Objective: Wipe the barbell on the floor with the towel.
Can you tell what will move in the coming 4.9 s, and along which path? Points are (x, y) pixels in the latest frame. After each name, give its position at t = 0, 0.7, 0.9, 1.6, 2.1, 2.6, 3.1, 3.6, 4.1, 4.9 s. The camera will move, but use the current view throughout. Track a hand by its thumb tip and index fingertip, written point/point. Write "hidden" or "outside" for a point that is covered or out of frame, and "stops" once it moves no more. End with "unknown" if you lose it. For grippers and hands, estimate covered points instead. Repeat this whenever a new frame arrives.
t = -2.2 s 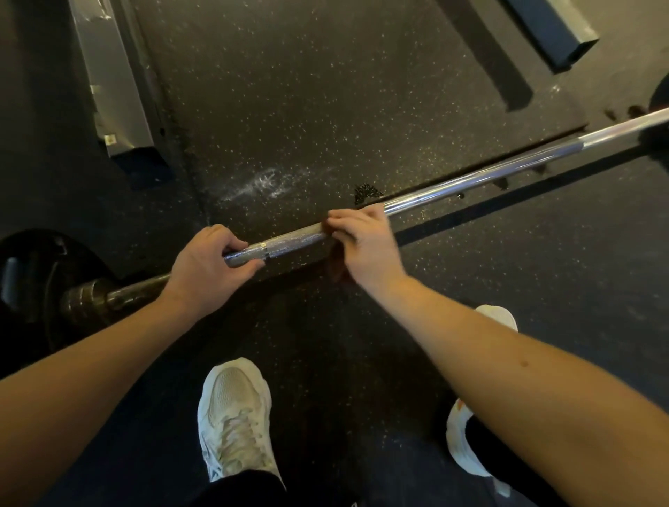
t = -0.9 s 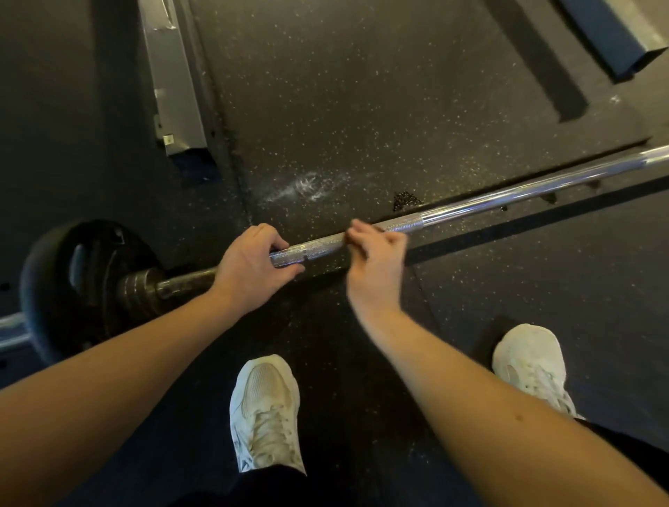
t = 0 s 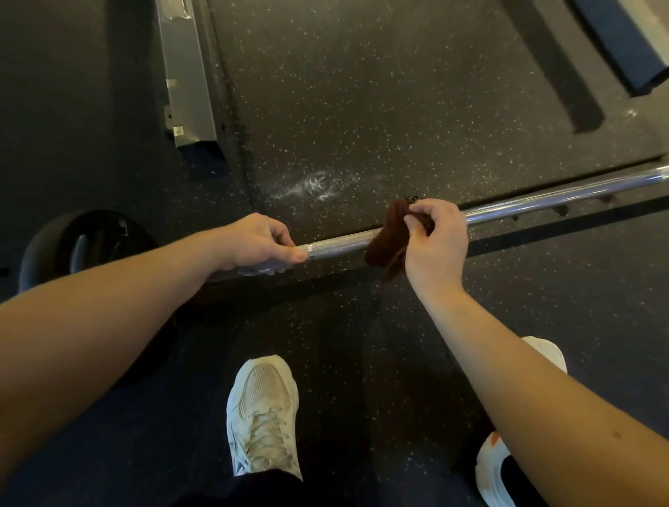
small brown towel: (393, 237) (355, 247) (423, 230) (417, 230) (388, 242) (412, 234) (375, 247) (313, 262) (249, 243) (149, 346)
left hand: (307, 258)/(293, 256) (307, 259)/(297, 248) (307, 258)/(296, 250) (311, 268)/(300, 251) (308, 270)/(299, 248) (312, 265)/(297, 251) (314, 263)/(300, 251) (292, 266)/(287, 240) (200, 179)/(213, 169) (21, 291)/(5, 190)
right hand: (413, 215)/(413, 206) (362, 242)/(357, 232) (430, 230)/(427, 222) (415, 229)/(414, 214) (394, 242)/(390, 225) (415, 237)/(418, 215) (387, 239)/(381, 221) (315, 250)/(311, 228) (260, 198)/(245, 119) (223, 259)/(226, 230)

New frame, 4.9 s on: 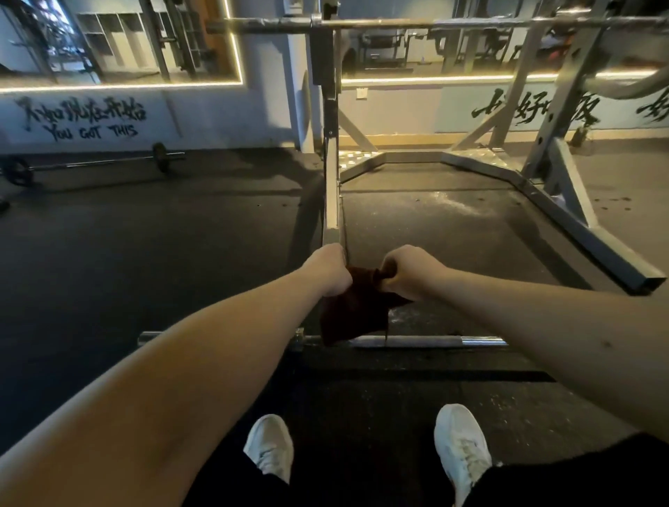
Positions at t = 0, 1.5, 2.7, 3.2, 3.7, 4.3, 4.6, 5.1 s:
small brown towel: (358, 304) (336, 334) (340, 336) (335, 338) (331, 339) (325, 337) (380, 335) (342, 332)
left hand: (348, 281)/(346, 266) (349, 340)/(344, 335) (350, 342)/(347, 335) (339, 342)/(337, 337) (341, 346)/(337, 339) (328, 336)/(325, 334) (380, 335)/(377, 333) (351, 334)/(348, 333)
right hand: (381, 285)/(382, 280) (395, 341)/(389, 334) stops

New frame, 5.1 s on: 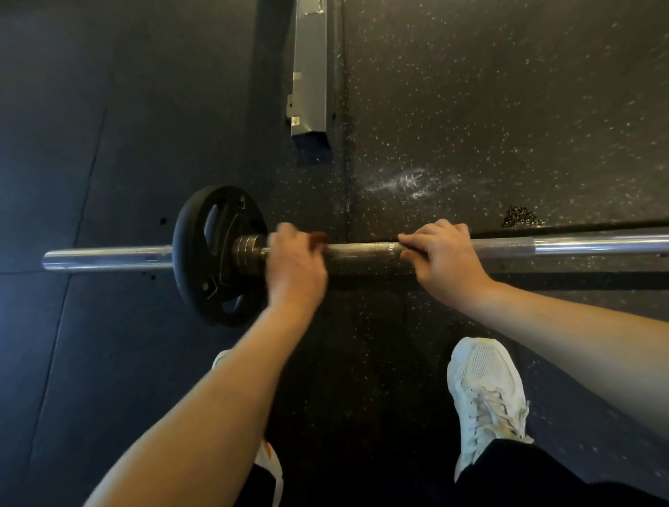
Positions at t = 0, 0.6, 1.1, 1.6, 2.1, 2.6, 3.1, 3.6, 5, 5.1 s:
small brown towel: (317, 241) (331, 246) (305, 245) (282, 251) (387, 250) (311, 252) (299, 255) (288, 259) (317, 284) (297, 291)
left hand: (331, 246)/(328, 241) (351, 250)/(345, 245) (316, 242)/(312, 246) (296, 252)/(293, 248) (387, 257)/(386, 244) (316, 251)/(313, 243) (308, 254)/(304, 247) (299, 255)/(297, 253) (294, 282)/(299, 281) (292, 287)/(295, 282)
right hand: (407, 251)/(401, 236) (409, 250)/(403, 234) (408, 251)/(402, 236) (407, 251)/(402, 235) (408, 248)/(401, 233) (402, 252)/(407, 254) (409, 263)/(413, 246) (406, 254)/(405, 237) stops

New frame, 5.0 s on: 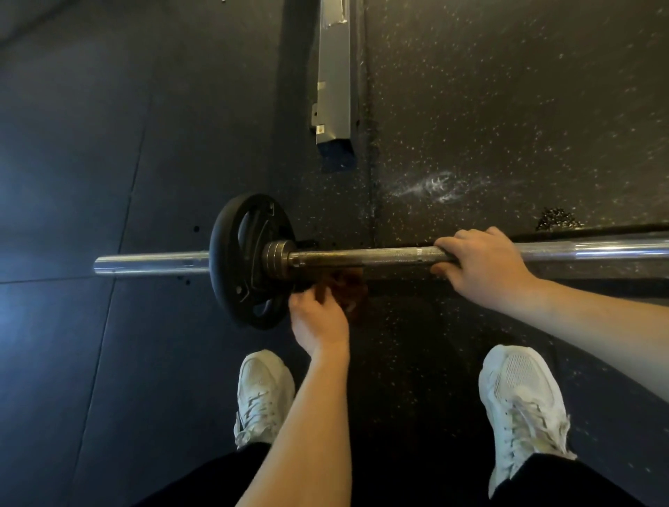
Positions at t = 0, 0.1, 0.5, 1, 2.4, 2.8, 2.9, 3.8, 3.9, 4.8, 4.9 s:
small brown towel: (343, 290) (324, 296) (307, 261) (315, 251) (400, 252) (315, 250) (317, 250) (345, 253) (402, 259) (308, 257) (332, 252)
left hand: (321, 287)/(326, 286) (319, 292)/(322, 287) (314, 257)/(314, 255) (326, 252)/(324, 248) (400, 257)/(401, 250) (324, 250)/(323, 245) (322, 249)/(320, 245) (362, 257)/(358, 249) (404, 264)/(399, 252) (318, 253)/(316, 248) (337, 249)/(334, 242)
right hand: (432, 265)/(432, 245) (431, 265)/(430, 246) (431, 265)/(433, 249) (431, 266)/(435, 250) (433, 260)/(433, 245) (428, 264)/(432, 253) (428, 264)/(432, 255) (448, 267)/(441, 244) (451, 268)/(441, 243) (446, 261)/(436, 241) (447, 263)/(437, 241)

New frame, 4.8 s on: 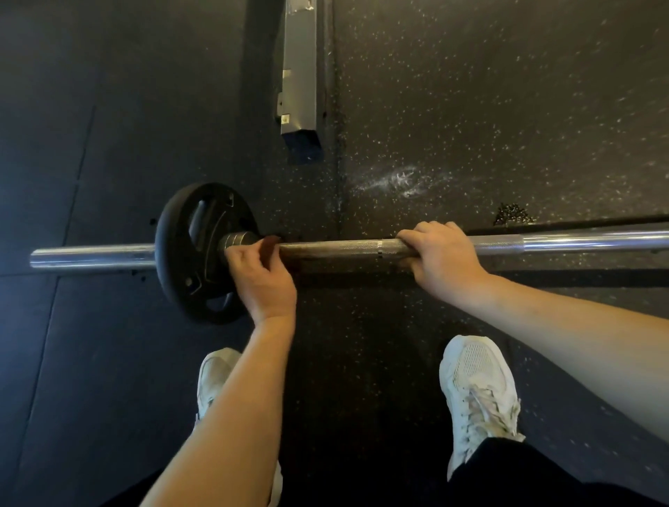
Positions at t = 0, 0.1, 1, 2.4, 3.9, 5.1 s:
small brown towel: (270, 251) (295, 245) (367, 235) (282, 262) (316, 247) (316, 250)
left hand: (280, 246)/(279, 241) (300, 242)/(297, 235) (356, 236)/(350, 232) (284, 254)/(281, 254) (325, 248)/(321, 240) (327, 250)/(323, 245)
right hand: (409, 254)/(400, 234) (410, 256)/(401, 234) (405, 260)/(399, 241) (400, 263)/(400, 249) (398, 260)/(397, 240) (397, 265)/(397, 244)

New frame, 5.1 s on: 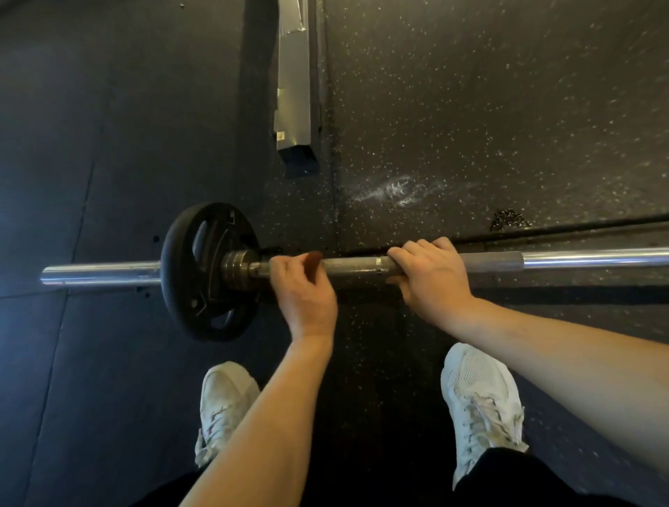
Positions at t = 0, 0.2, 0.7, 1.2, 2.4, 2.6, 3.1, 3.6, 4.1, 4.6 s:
small brown towel: (313, 263) (359, 265) (371, 272) (346, 268) (329, 268) (279, 265) (318, 289) (285, 277) (316, 267) (322, 267)
left hand: (323, 263)/(319, 258) (363, 269)/(360, 259) (370, 278)/(369, 266) (345, 272)/(344, 263) (329, 263)/(327, 256) (281, 260)/(282, 261) (314, 279)/(316, 276) (288, 271)/(286, 269) (313, 265)/(311, 258) (324, 269)/(324, 261)

